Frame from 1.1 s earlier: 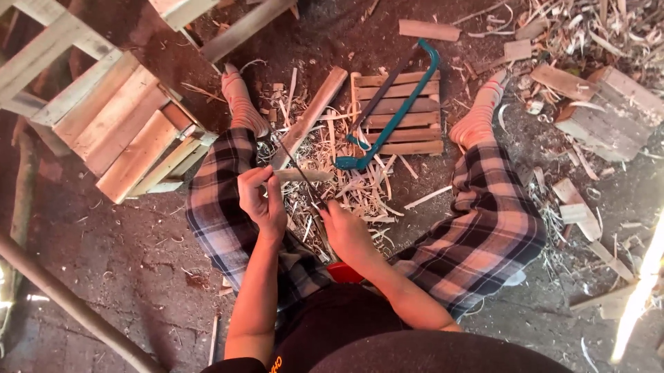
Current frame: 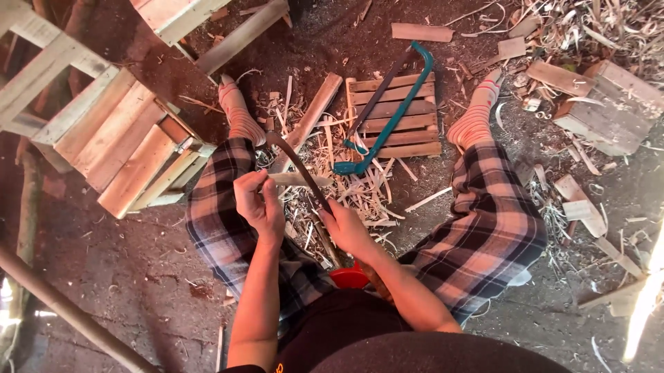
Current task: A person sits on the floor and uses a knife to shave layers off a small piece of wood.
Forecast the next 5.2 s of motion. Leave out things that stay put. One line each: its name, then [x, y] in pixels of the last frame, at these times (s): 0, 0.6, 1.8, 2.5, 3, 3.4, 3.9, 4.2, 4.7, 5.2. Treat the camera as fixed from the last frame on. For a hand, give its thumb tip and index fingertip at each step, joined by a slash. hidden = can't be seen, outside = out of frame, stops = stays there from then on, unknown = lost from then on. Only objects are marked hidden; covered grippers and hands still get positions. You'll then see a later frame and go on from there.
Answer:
long dark-bladed knife: [304, 172] [305, 176] [306, 176] [312, 177] [313, 181] [332, 185] [335, 190] [297, 184] [305, 178] [303, 176]
right hand: [320, 213]/[322, 204] [318, 212]/[323, 204] [323, 210]/[325, 213] [324, 211]/[326, 212] [329, 213]/[331, 205] [339, 215]/[343, 210] [347, 220]/[345, 210] [317, 222]/[318, 216] [323, 216]/[326, 216] [323, 219]/[325, 222]

